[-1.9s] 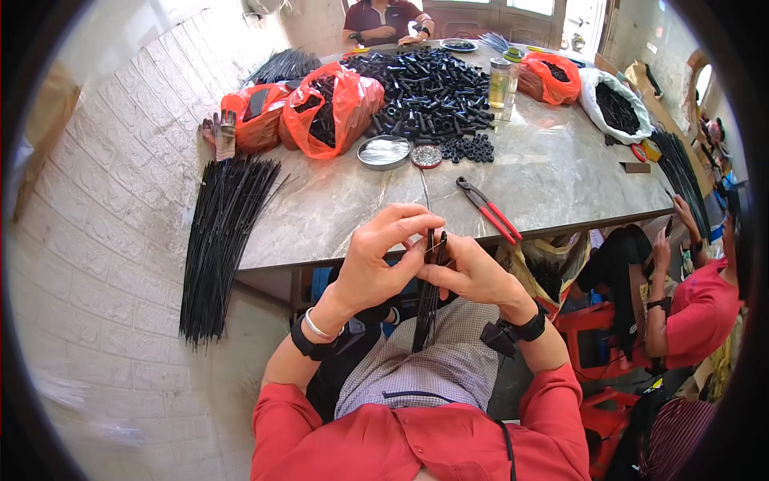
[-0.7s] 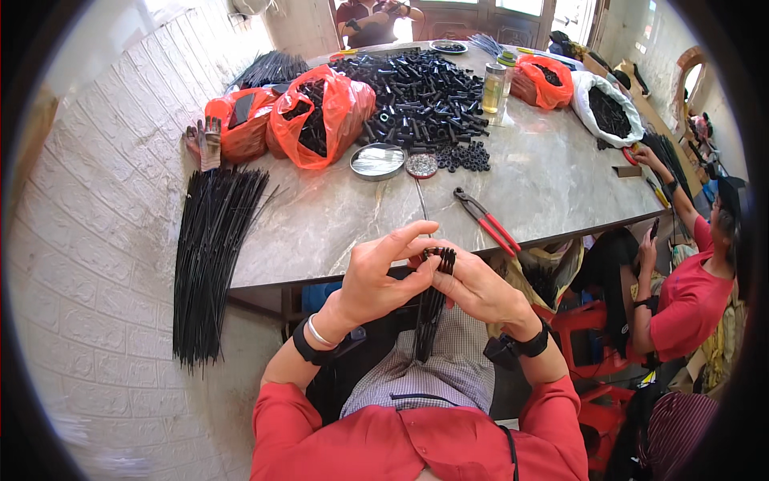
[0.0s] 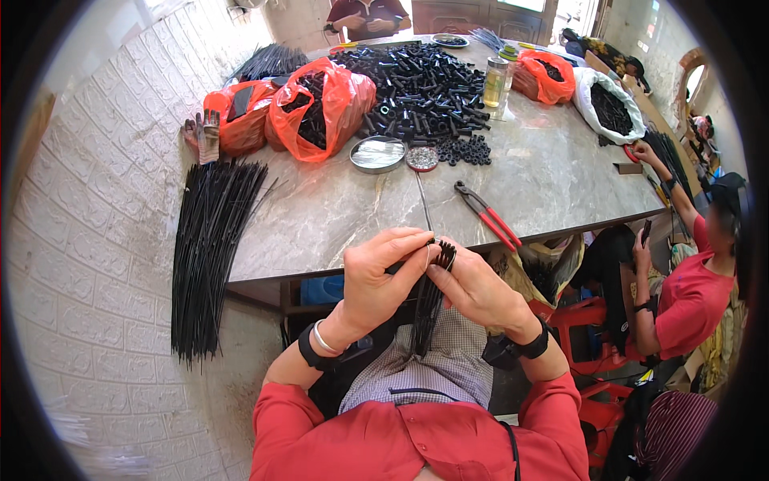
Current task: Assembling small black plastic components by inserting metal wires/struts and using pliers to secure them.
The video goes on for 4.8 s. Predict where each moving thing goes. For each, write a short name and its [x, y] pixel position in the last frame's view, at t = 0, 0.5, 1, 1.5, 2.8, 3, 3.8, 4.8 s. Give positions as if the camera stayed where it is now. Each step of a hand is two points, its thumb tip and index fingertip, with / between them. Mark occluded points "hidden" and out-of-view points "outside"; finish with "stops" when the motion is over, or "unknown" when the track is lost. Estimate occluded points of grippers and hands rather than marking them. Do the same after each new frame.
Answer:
bundle of black umbrella ribs threaded with wire: [428, 301] [428, 305] [425, 305] [426, 301] [421, 300] [418, 299] [405, 284] [378, 267]
left hand: [427, 253]/[428, 235] [432, 259]/[435, 238] [432, 253]/[434, 238] [430, 260]/[437, 240] [425, 259]/[425, 235] [422, 257]/[422, 239] [405, 247]/[411, 224] [388, 241]/[385, 224]
right hand: [431, 272]/[427, 267] [433, 276]/[421, 266] [432, 279]/[432, 261] [439, 270]/[452, 274] [435, 267]/[452, 274] [433, 267]/[448, 271] [414, 256]/[424, 255] [393, 124]/[406, 117]

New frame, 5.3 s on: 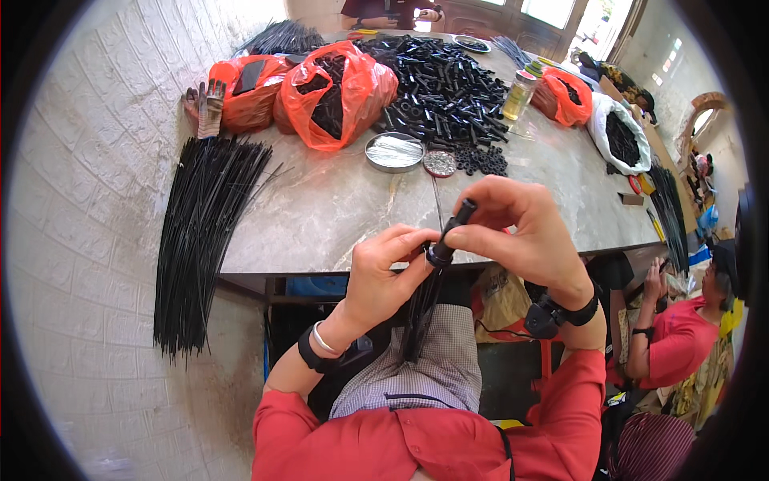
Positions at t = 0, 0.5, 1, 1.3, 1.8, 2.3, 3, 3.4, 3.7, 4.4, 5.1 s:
bundle of black umbrella ribs threaded with wire: [421, 307] [434, 330] [436, 324] [434, 322] [438, 329] [437, 323] [444, 318] [445, 315] [446, 316] [449, 311] [406, 286]
black plastic tubular runner: [452, 233] [467, 256] [459, 248] [453, 241] [453, 249] [448, 235] [450, 234] [449, 232] [434, 235] [430, 227] [400, 192]
left hand: [426, 254]/[435, 232] [446, 281]/[461, 252] [445, 278]/[456, 246] [446, 279]/[453, 247] [444, 279]/[454, 250] [437, 268]/[451, 244] [444, 267]/[457, 241] [442, 264]/[457, 241] [438, 266]/[448, 244] [434, 258]/[444, 235] [400, 218]/[407, 205]
right hand: [455, 233]/[463, 213] [471, 260]/[493, 243] [461, 243]/[487, 232] [453, 243]/[477, 230] [450, 251]/[483, 239] [468, 262]/[474, 233] [461, 273]/[466, 260] [464, 273]/[470, 262] [457, 280]/[466, 266] [458, 275]/[459, 260] [462, 249]/[460, 245]

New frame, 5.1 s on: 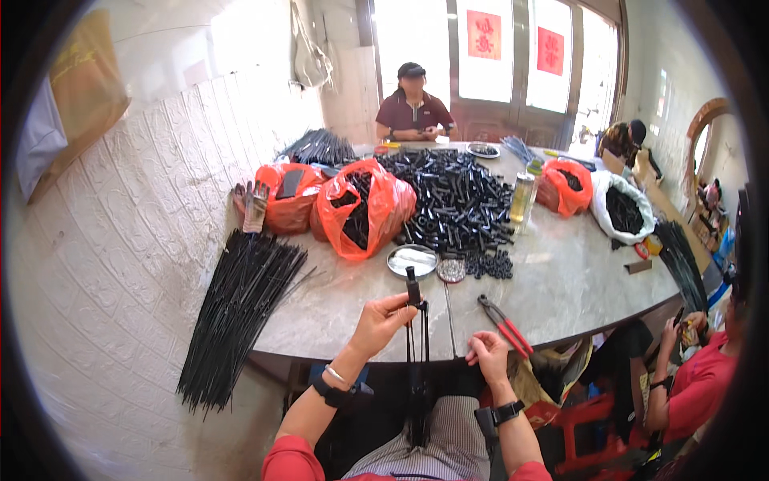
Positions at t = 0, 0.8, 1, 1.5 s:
bundle of black umbrella ribs threaded with wire: [417, 367] [412, 353] [412, 351] [413, 359]
black plastic tubular runner: [413, 289] [405, 269] stops
left hand: [413, 310]/[420, 299] [407, 286]/[413, 279] [406, 284]/[412, 278] [407, 291]/[415, 283]
right hand: [474, 339]/[472, 335] [477, 331]/[477, 329] [476, 330]/[476, 328] [723, 330]/[724, 311]

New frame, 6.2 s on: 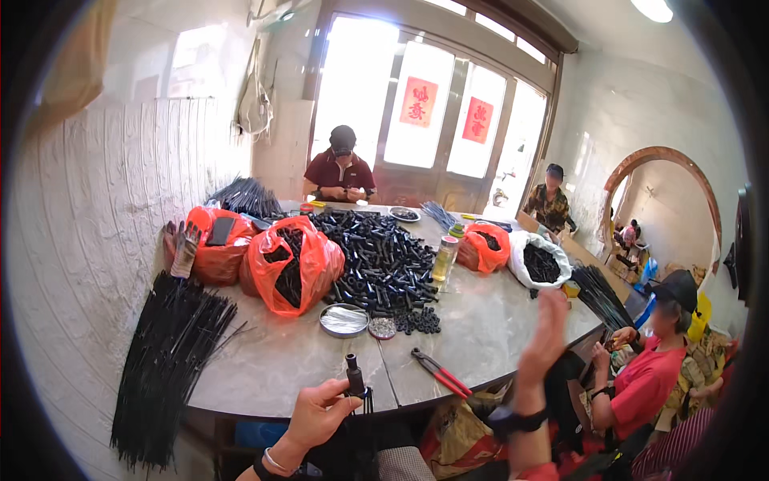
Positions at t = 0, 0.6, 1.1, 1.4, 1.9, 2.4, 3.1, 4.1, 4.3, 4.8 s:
bundle of black umbrella ribs threaded with wire: [364, 439] [359, 387] [383, 436] [380, 439] [370, 439] [366, 401] [352, 400] [353, 414] [350, 413] [360, 411]
black plastic tubular runner: [354, 378] [309, 356] [344, 363] [368, 367] hidden hidden hidden hidden hidden hidden
left hand: [356, 401]/[360, 385] [329, 374]/[332, 364] [369, 392]/[370, 384] [358, 403]/[354, 393] [359, 412]/[364, 401] [358, 392]/[358, 379] [325, 377]/[326, 369] [318, 372]/[323, 361] [316, 364]/[322, 356] [343, 353]/[346, 344]
right hand: [540, 314]/[541, 297] [424, 380]/[426, 365] [378, 385]/[378, 362] [351, 373]/[371, 344] [409, 322]/[402, 337] [416, 283]/[415, 287] [401, 378]/[402, 376] [404, 328]/[402, 329] [402, 327]/[401, 326] [435, 356]/[425, 353]

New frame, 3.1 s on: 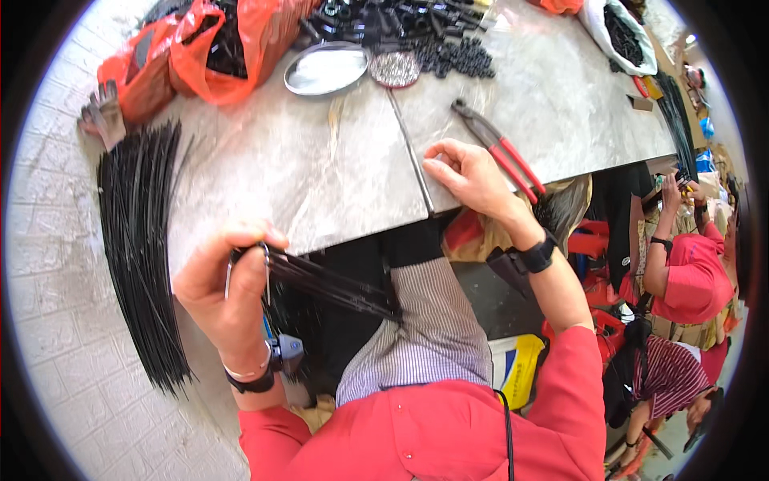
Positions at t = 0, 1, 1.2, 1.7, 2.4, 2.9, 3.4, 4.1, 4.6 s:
bundle of black umbrella ribs threaded with wire: [322, 284] [343, 273] [340, 265] [359, 255] [381, 308] [387, 308] [388, 311] [386, 318] [381, 321]
small black notched plastic cap: hidden hidden hidden hidden [515, 226] [483, 216] [444, 204] [396, 224] [381, 215]
left hand: [261, 249]/[257, 231] [266, 216]/[265, 194] [258, 202]/[263, 182] [295, 168]/[300, 146] [358, 213]/[359, 190] [371, 214]/[373, 195] [392, 220]/[391, 191] [387, 214]/[382, 170] [381, 229]/[381, 175]
right hand: [431, 161]/[434, 156] [432, 70]/[430, 72] [430, 69]/[428, 67] [498, 156]/[475, 140] [531, 247]/[506, 195] [494, 238]/[477, 188] [460, 234]/[434, 161] [414, 237]/[396, 188] [411, 230]/[387, 197]

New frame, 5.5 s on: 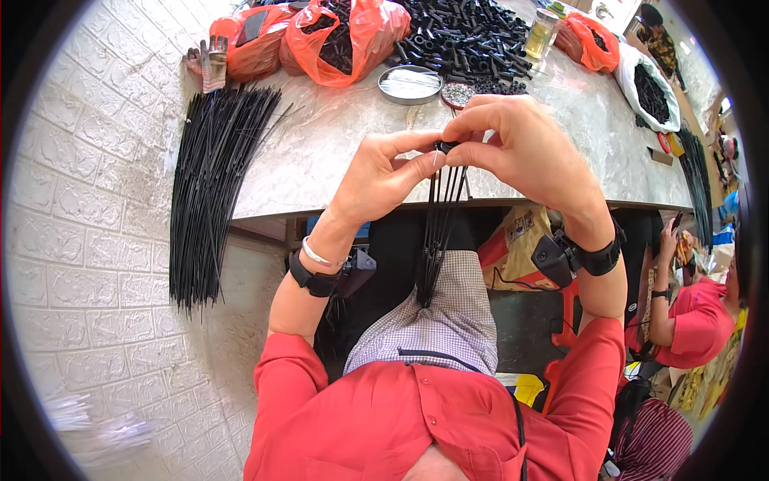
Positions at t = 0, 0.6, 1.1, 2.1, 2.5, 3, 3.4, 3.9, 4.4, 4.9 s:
bundle of black umbrella ribs threaded with wire: [437, 222] [439, 224] [438, 229] [457, 233] [453, 233] [449, 232] [445, 232] [445, 237] [447, 244] [449, 243]
small black notched plastic cap: [447, 148] [447, 149] [437, 158] [438, 163] [444, 162] [446, 162] [444, 158] [443, 161] [459, 166] [472, 167]
left hand: [439, 162]/[448, 137] [438, 158]/[445, 138] [431, 168]/[438, 144] [438, 172]/[447, 150] [442, 174]/[443, 145] [442, 168]/[449, 144] [441, 166]/[444, 141] [435, 174]/[438, 141] [455, 184]/[467, 144] [458, 174]/[477, 148]
right hand: [459, 157]/[459, 137] [450, 165]/[454, 138] [450, 169]/[451, 153] [450, 196]/[460, 174] [457, 188]/[469, 171] [454, 188]/[466, 175] [452, 180]/[461, 169] [449, 188]/[461, 171] [453, 197]/[460, 168] [468, 194]/[473, 171]

